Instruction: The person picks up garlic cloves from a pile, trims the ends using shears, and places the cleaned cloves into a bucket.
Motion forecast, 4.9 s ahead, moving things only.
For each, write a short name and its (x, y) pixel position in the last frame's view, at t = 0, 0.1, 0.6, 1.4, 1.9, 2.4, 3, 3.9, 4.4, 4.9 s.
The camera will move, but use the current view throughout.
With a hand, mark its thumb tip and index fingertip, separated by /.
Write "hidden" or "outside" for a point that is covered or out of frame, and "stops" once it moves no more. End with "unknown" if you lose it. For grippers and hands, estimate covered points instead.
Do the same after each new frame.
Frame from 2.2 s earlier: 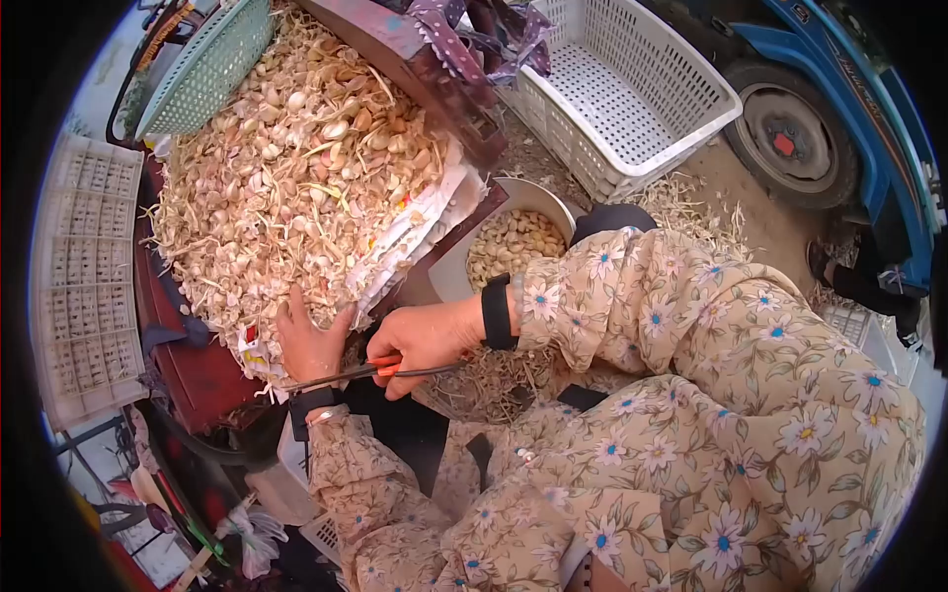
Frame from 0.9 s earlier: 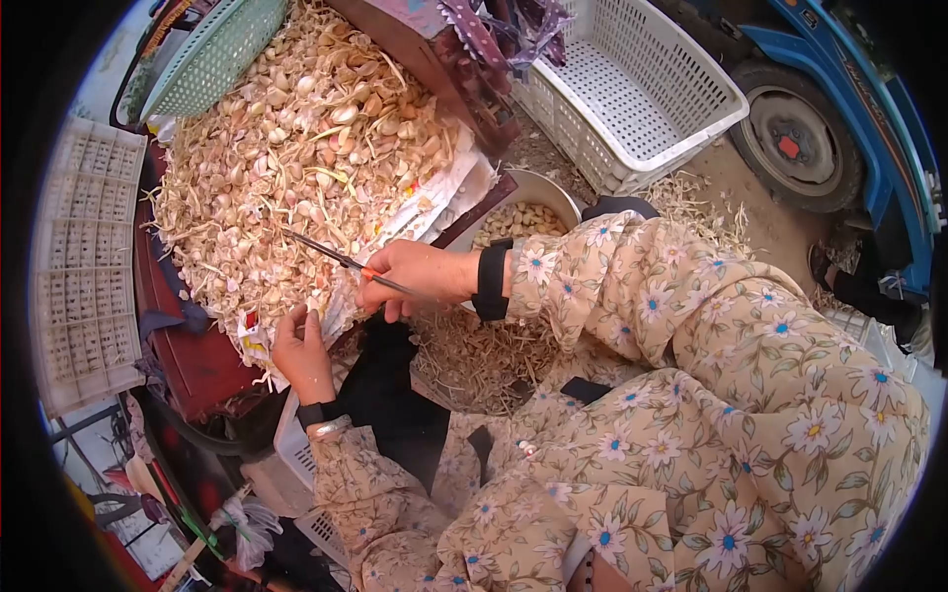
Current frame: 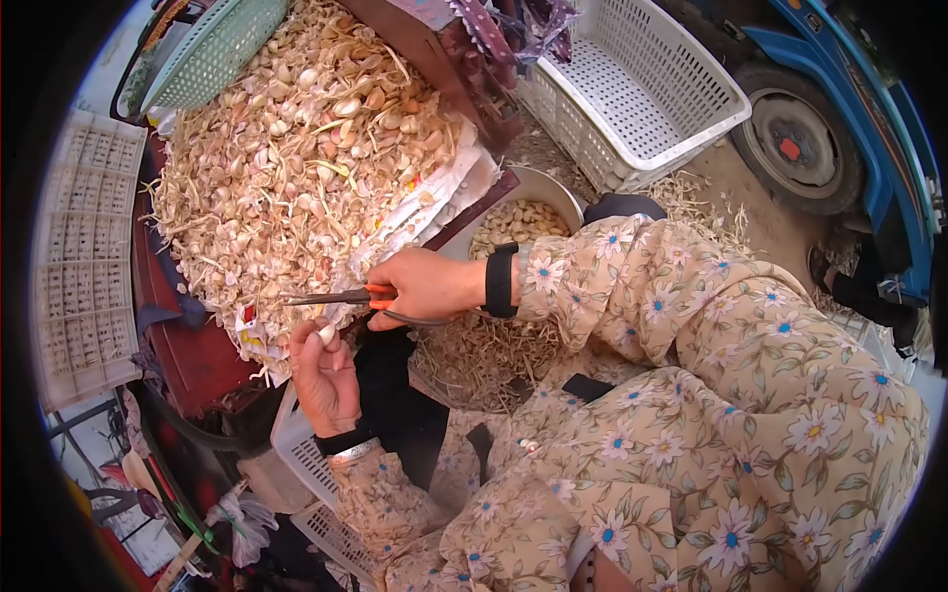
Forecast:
orange-handled shears: (364, 296) (368, 300) (391, 315) (374, 274) (372, 278) (367, 282) (363, 282) (394, 349) (388, 354) (372, 277)
garlic clove: (327, 334) (331, 339) (338, 365) (295, 413) hidden hidden hidden hidden hidden hidden
garlic clove: hidden hidden hidden hidden hidden hidden (289, 301) (354, 392) (361, 408) hidden
left hand: (314, 337)/(306, 320) (323, 342)/(305, 316) (353, 371)/(304, 306) (286, 414)/(282, 409) (289, 369)/(281, 359) (308, 310)/(307, 292) (292, 300)/(281, 277) (371, 394)/(365, 376) (373, 404)/(374, 388) (297, 401)/(289, 389)
right hand: (377, 331)/(387, 305) (386, 331)/(395, 304) (420, 331)/(416, 301) (374, 311)/(412, 287) (375, 314)/(406, 290) (369, 316)/(401, 291) (377, 312)/(400, 281) (415, 363)/(413, 328) (397, 386)/(429, 357) (357, 304)/(403, 315)

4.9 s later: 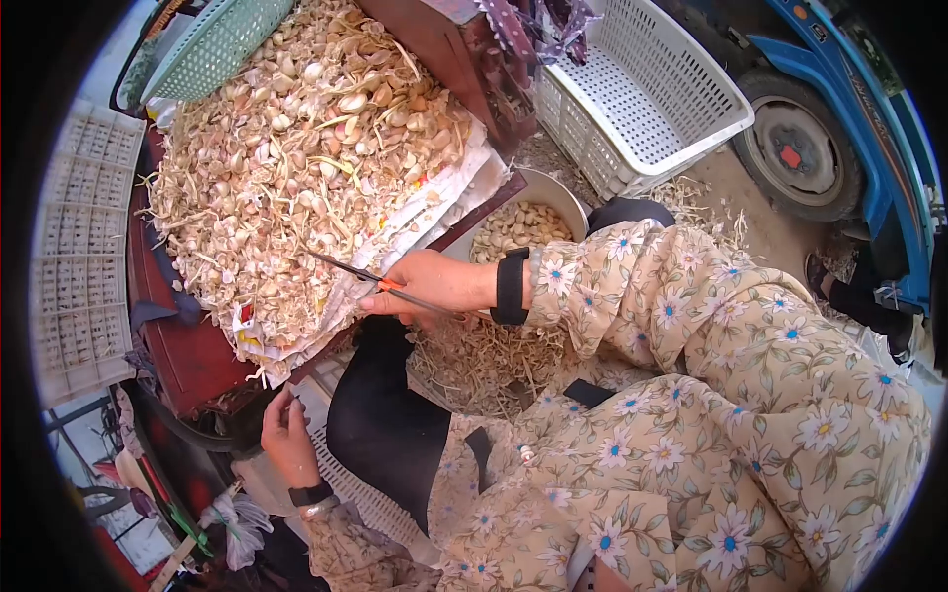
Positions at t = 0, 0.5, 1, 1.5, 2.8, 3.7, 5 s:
orange-handled shears: (376, 278) (373, 269) (373, 267) (374, 263) (377, 336) (369, 325) (376, 309)
left hand: (295, 403)/(287, 391) (318, 277)/(315, 262) (302, 281)/(300, 274) (320, 277)/(315, 273) (410, 351)/(402, 347) (265, 340)/(262, 328) (323, 332)/(299, 318)
right hand: (362, 306)/(407, 318) (360, 298)/(406, 306) (361, 296)/(407, 306) (360, 294)/(405, 299) (388, 361)/(389, 328) (388, 346)/(396, 328) (381, 345)/(407, 310)

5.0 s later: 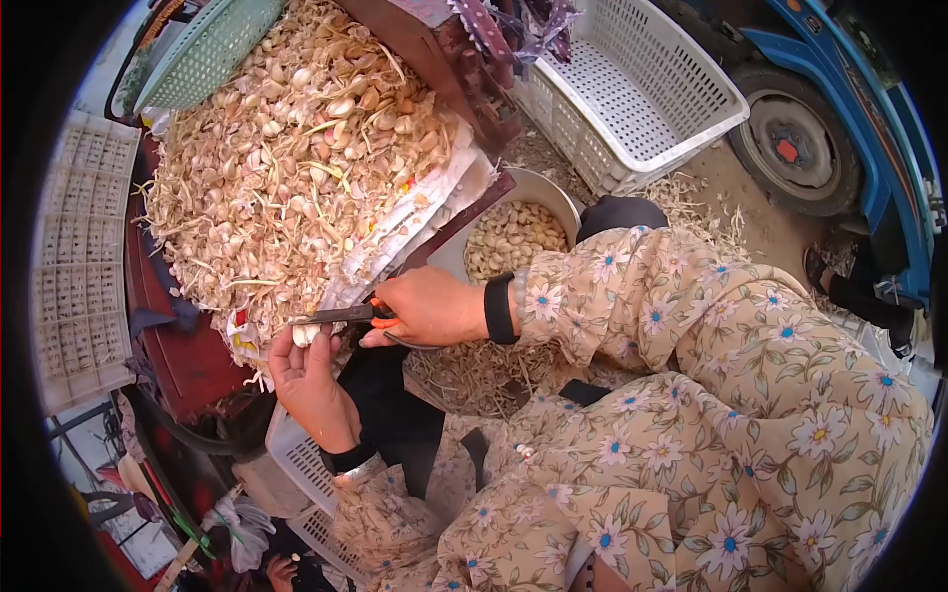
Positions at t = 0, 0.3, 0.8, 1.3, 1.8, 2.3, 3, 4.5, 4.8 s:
orange-handled shears: (367, 312) (370, 318) (377, 353) (364, 296) (361, 268) (360, 273) (357, 279) (371, 195) (377, 210)
garlic clove: (305, 333) (313, 346) (320, 380) hidden hidden hidden hidden hidden hidden
left hand: (316, 336)/(292, 323) (307, 351)/(296, 335) (313, 381)/(305, 369) (343, 493)/(332, 487) (270, 271)/(263, 258) (281, 292)/(276, 284) (274, 292)/(260, 284) (370, 327)/(378, 324) (414, 306)/(412, 298)
right hand: (372, 349)/(398, 313) (380, 351)/(402, 311) (389, 388)/(420, 348) (353, 318)/(414, 336) (348, 289)/(400, 307) (345, 295)/(399, 314) (343, 304)/(397, 318) (366, 249)/(369, 244) (366, 254)/(377, 256)

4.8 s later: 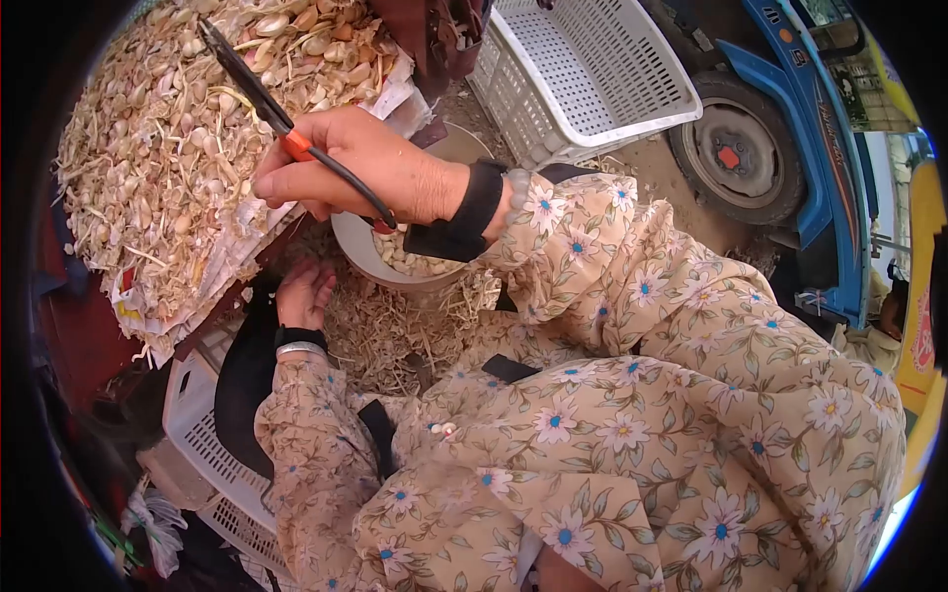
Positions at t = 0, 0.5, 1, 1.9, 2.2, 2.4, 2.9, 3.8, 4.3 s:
orange-handled shears: (287, 133) (285, 126) (263, 143) (233, 210) (237, 242) (253, 310) (258, 321) (262, 298) (194, 340)
small garlic clove cluster: hidden hidden hidden (293, 317) (222, 386) (232, 383) (255, 372) (283, 345) (229, 396)
left hand: (313, 266)/(312, 257) (351, 260)/(342, 248) (346, 269)/(337, 256) (289, 325)/(287, 308) (209, 395)/(206, 373) (222, 393)/(214, 370) (256, 373)/(248, 370) (274, 341)/(283, 336) (211, 408)/(228, 395)
right hand: (264, 191)/(278, 195) (247, 189)/(262, 192) (230, 196)/(246, 205) (224, 254)/(247, 257) (242, 294)/(265, 282) (279, 346)/(278, 308) (276, 376)/(273, 356) (278, 355)/(289, 344) (227, 393)/(236, 380)

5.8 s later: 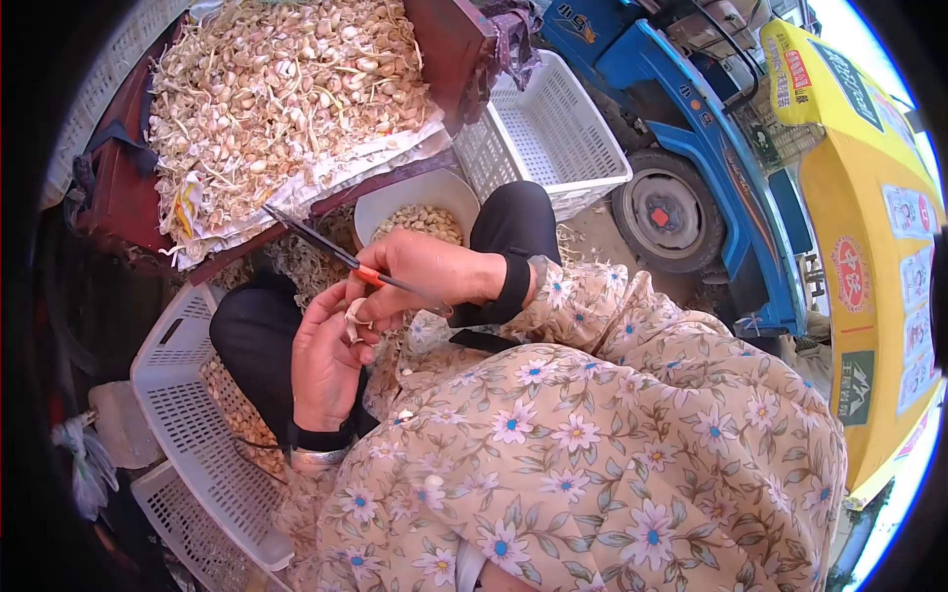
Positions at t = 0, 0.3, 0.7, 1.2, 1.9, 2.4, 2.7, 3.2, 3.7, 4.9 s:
orange-handled shears: (358, 266) (347, 261) (371, 270) (384, 287) (384, 310) (370, 276) (348, 249) (368, 167) (357, 175) (360, 170)
small garlic clove cluster: (357, 315) (360, 323) (305, 301) (319, 295) (318, 304) (198, 420) hidden hidden hidden hidden
left hand: (340, 312)/(352, 288) (349, 312)/(356, 285) (289, 305)/(294, 283) (312, 306)/(314, 283) (312, 312)/(312, 295) (198, 419)/(191, 416) (181, 408)/(174, 398) (267, 178)/(257, 170) (274, 160)/(271, 154) (226, 168)/(218, 158)
right hand: (360, 318)/(367, 313) (355, 308)/(363, 298) (377, 313)/(394, 266) (391, 315)/(410, 280) (382, 338)/(419, 325) (367, 299)/(398, 298) (346, 271)/(373, 269) (361, 180)/(377, 206) (354, 189)/(379, 202) (357, 187)/(359, 203)

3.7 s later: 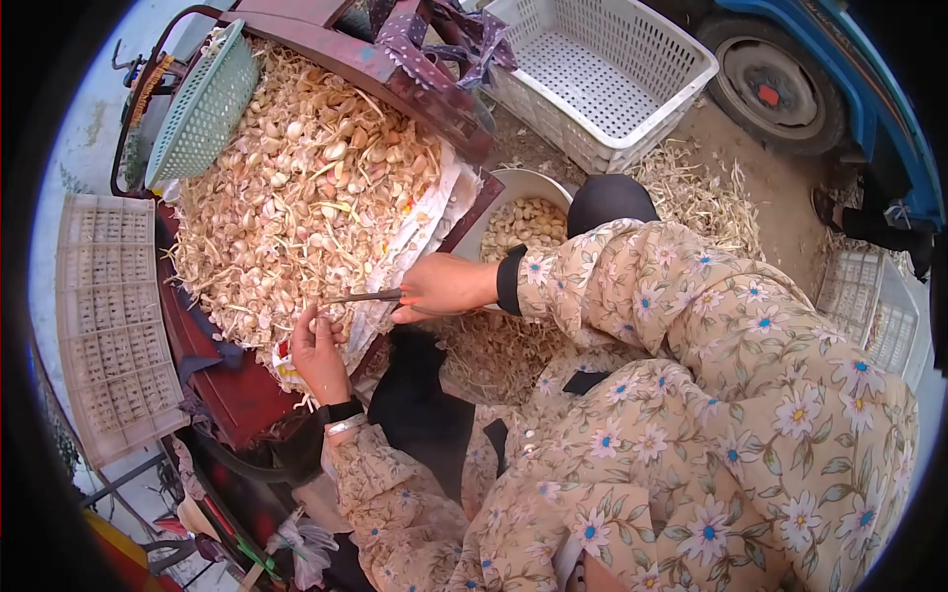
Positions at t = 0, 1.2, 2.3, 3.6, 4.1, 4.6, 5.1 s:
orange-handled shears: (394, 295) (391, 299) (401, 306) (388, 236) (397, 223) (418, 183) (398, 199)
left hand: (321, 317)/(315, 307) (294, 301)/(282, 294) (376, 385)/(377, 375) (304, 307)/(294, 297) (322, 294)/(315, 296) (440, 257)/(432, 245) (327, 203)/(290, 187)
right hand: (398, 318)/(431, 299) (396, 332)/(411, 323) (406, 336)/(429, 327) (391, 263)/(415, 244) (397, 254)/(423, 235) (411, 208)/(439, 188) (398, 222)/(416, 200)

